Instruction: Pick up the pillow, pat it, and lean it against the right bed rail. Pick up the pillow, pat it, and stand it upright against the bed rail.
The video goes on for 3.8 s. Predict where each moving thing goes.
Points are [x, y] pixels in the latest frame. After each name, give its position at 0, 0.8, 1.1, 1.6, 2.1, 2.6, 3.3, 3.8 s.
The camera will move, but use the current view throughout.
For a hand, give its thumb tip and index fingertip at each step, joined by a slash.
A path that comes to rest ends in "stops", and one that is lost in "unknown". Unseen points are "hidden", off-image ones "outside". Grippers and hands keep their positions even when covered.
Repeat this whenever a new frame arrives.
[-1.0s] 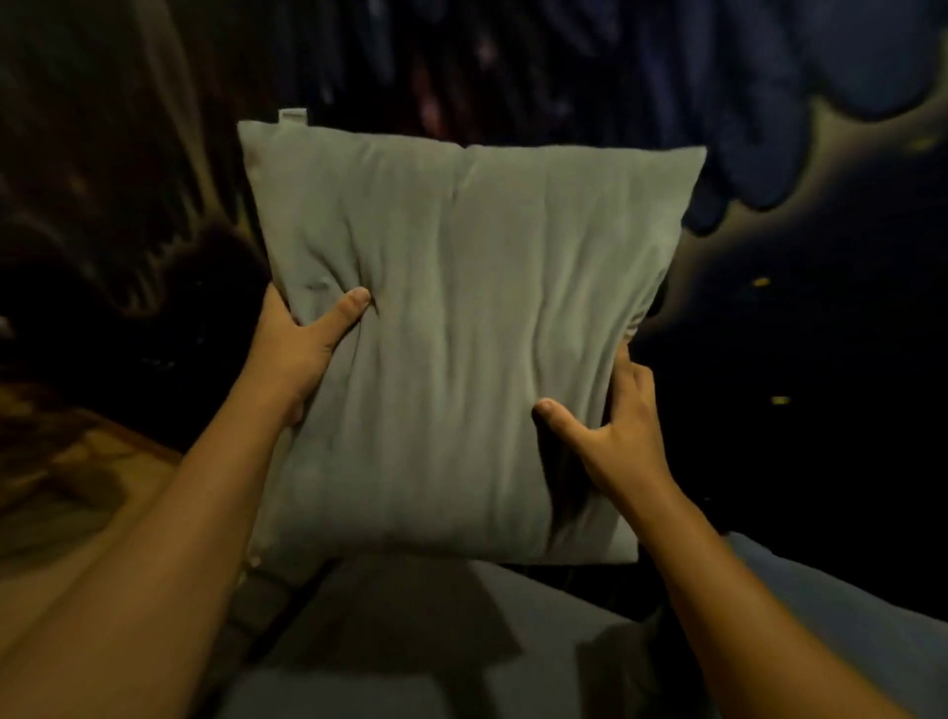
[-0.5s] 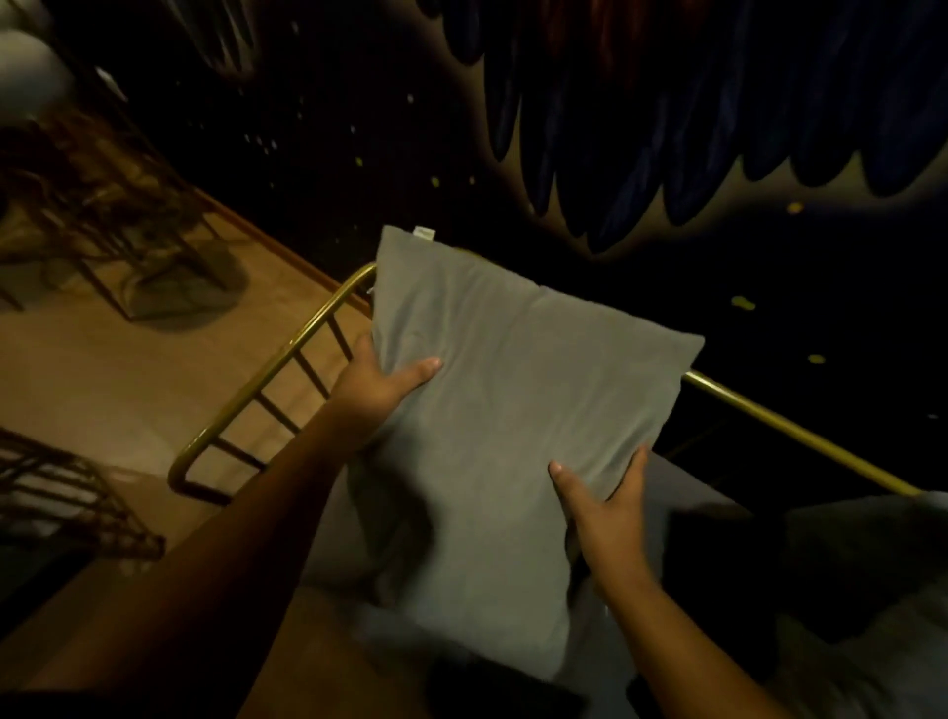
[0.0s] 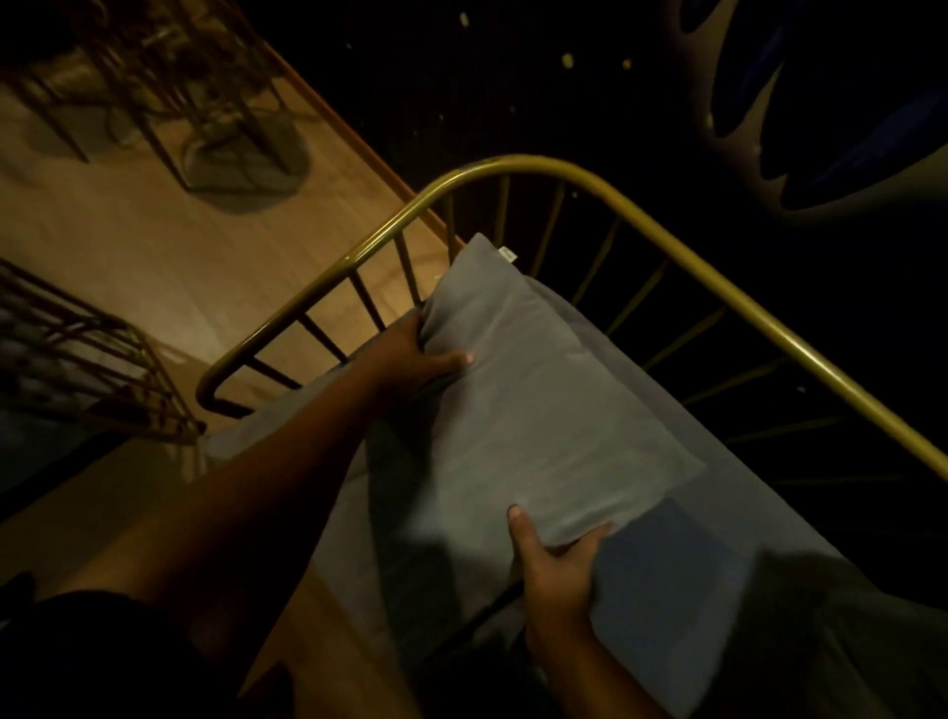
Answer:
grey-green pillow with white tag: [467, 437] [418, 425] [438, 419] stops
blue-grey plush pillow: [881, 667] [881, 667] [881, 667] [881, 667] [894, 711] [928, 674] [730, 378] [666, 218]
left hand: [478, 351]/[433, 306] [437, 381]/[408, 345] [602, 437]/[590, 395] outside outside outside outside/[850, 382] [626, 139]/[558, 9]
right hand: [511, 508]/[599, 502] [487, 475]/[507, 466] [625, 465]/[634, 453] unknown

